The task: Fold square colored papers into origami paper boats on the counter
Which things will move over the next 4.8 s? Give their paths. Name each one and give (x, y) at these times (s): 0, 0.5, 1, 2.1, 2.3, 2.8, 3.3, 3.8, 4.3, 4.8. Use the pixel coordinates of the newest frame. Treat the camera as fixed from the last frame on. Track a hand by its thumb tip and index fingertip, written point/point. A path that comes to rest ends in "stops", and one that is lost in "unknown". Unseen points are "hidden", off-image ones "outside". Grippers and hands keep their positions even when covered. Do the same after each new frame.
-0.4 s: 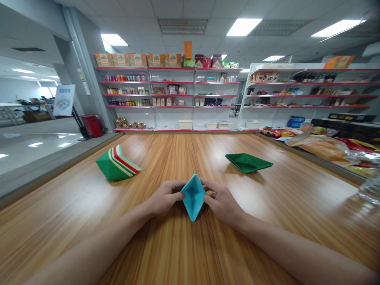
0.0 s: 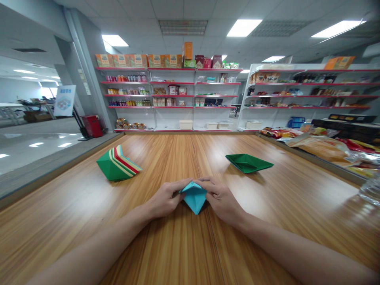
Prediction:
light blue paper boat: (194, 196) (195, 184) (196, 191) (195, 197) (195, 197) (195, 197) (194, 197) (191, 196) (187, 186) (191, 181)
left hand: (187, 195)/(197, 181) (186, 194)/(198, 179) (194, 199)/(195, 176) (194, 192)/(194, 194) (194, 193)/(196, 188) (194, 193)/(196, 185) (193, 193)/(194, 185) (188, 184)/(186, 181) (172, 168)/(169, 169) (184, 179)/(184, 175)
right hand: (207, 192)/(192, 181) (200, 195)/(196, 185) (196, 206)/(194, 184) (199, 195)/(198, 192) (200, 196)/(197, 181) (201, 196)/(196, 183) (201, 196)/(199, 183) (204, 192)/(205, 187) (198, 194)/(204, 199) (201, 191)/(208, 201)

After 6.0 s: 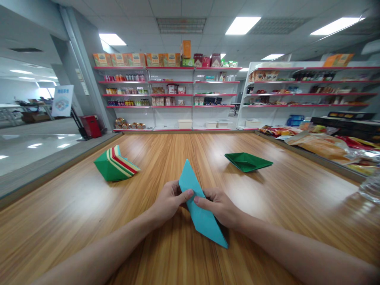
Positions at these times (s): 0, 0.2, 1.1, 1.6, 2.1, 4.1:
light blue paper boat: (201, 206) (199, 208) (170, 185) (171, 186) (177, 203) (181, 209)
stack of green and blue paper boats: (248, 162) (248, 162) (244, 160) (222, 163) (201, 201) (205, 207)
left hand: (196, 190)/(193, 196) (194, 187)/(191, 195) (165, 167)/(179, 176) (165, 167)/(183, 177) (179, 173)/(184, 185) (180, 173)/(182, 183)
right hand: (194, 200)/(199, 210) (194, 202)/(203, 213) (246, 164)/(243, 161) (230, 166)/(231, 169) (199, 189)/(199, 191) (198, 193)/(195, 194)

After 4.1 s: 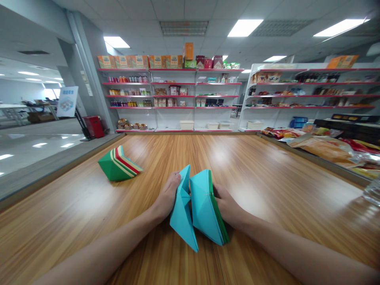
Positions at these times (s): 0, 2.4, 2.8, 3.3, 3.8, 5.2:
light blue paper boat: (183, 209) (191, 214) (196, 215) (199, 222) (201, 217) (199, 186)
stack of green and blue paper boats: (207, 207) (213, 209) (214, 209) (213, 221) (215, 217) (195, 210)
left hand: (183, 173)/(184, 183) (187, 179)/(193, 181) (197, 187)/(195, 179) (204, 191)/(202, 186) (204, 187)/(201, 181) (190, 199)/(191, 203)
right hand: (200, 193)/(197, 195) (201, 196)/(195, 194) (202, 192)/(197, 190) (195, 208)/(189, 201) (199, 198)/(194, 191) (200, 201)/(202, 207)

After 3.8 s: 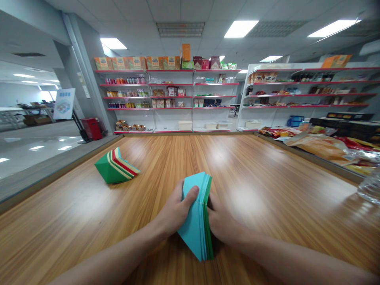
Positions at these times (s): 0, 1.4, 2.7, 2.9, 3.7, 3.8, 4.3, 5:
light blue paper boat: (193, 219) (192, 187) (248, 169) (247, 163) stops
stack of green and blue paper boats: (206, 218) (187, 212) (244, 161) (246, 157) stops
stack of multicolored paper boats: (116, 167) (116, 167) (116, 167) (116, 167) (116, 167) (116, 167) (117, 164) (188, 190)
left hand: (199, 188)/(196, 182) (185, 200)/(187, 204) (185, 191)/(187, 187) (184, 192)/(187, 189) (153, 174)/(151, 163) (141, 165)/(133, 153) (128, 163)/(114, 159) (194, 195)/(193, 176)
right hand: (194, 199)/(189, 192) (195, 202)/(197, 208) (231, 170)/(235, 168) (225, 171)/(230, 170) (206, 191)/(199, 194) (206, 191)/(200, 194) (206, 191)/(200, 193) (199, 191)/(205, 201)

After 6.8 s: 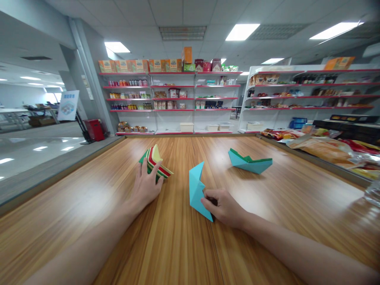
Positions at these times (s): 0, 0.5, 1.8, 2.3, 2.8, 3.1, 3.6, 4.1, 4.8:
light blue paper boat: (198, 191) (190, 202) (188, 211) (184, 213) (185, 214) (184, 205) (187, 208) (191, 212) (187, 196)
left hand: (162, 177)/(162, 162) (193, 190)/(187, 172) (190, 196)/(188, 207) (188, 197)/(177, 203) (192, 195)/(180, 205) (188, 190)/(180, 201) (191, 189)/(193, 199) (196, 190)/(197, 201) (184, 180)/(188, 182)
right hand: (202, 201)/(214, 208) (196, 216)/(202, 224) (210, 192)/(204, 192) (204, 192)/(200, 195) (206, 189)/(204, 194) (212, 188)/(207, 191) (194, 216)/(190, 208) (199, 207)/(196, 207) (204, 199)/(202, 200)

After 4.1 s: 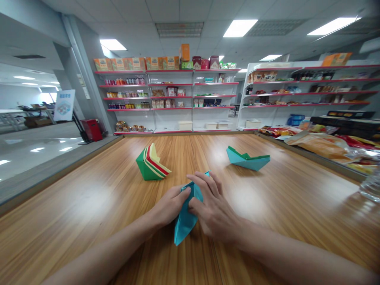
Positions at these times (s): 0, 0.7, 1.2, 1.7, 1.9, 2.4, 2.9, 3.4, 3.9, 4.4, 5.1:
light blue paper boat: (187, 211) (183, 195) (187, 204) (193, 208) (193, 209) (193, 207) (196, 208) (194, 203) (187, 199) (195, 188) (186, 185)
left hand: (192, 188)/(194, 200) (180, 178)/(185, 181) (184, 183)/(188, 182) (190, 197)/(195, 192) (190, 200)/(194, 193) (200, 205)/(195, 190) (198, 196)/(203, 190) (198, 197)/(197, 184) (194, 189)/(189, 182) (206, 205)/(193, 176) (176, 178)/(180, 179)
right hand: (195, 205)/(192, 206) (200, 197)/(198, 199) (202, 187)/(201, 188) (205, 182)/(206, 189) (205, 183)/(207, 189) (214, 177)/(218, 186) (191, 199)/(198, 209) (200, 188)/(202, 198) (200, 190)/(198, 198) (200, 208)/(190, 190) (208, 178)/(210, 174)

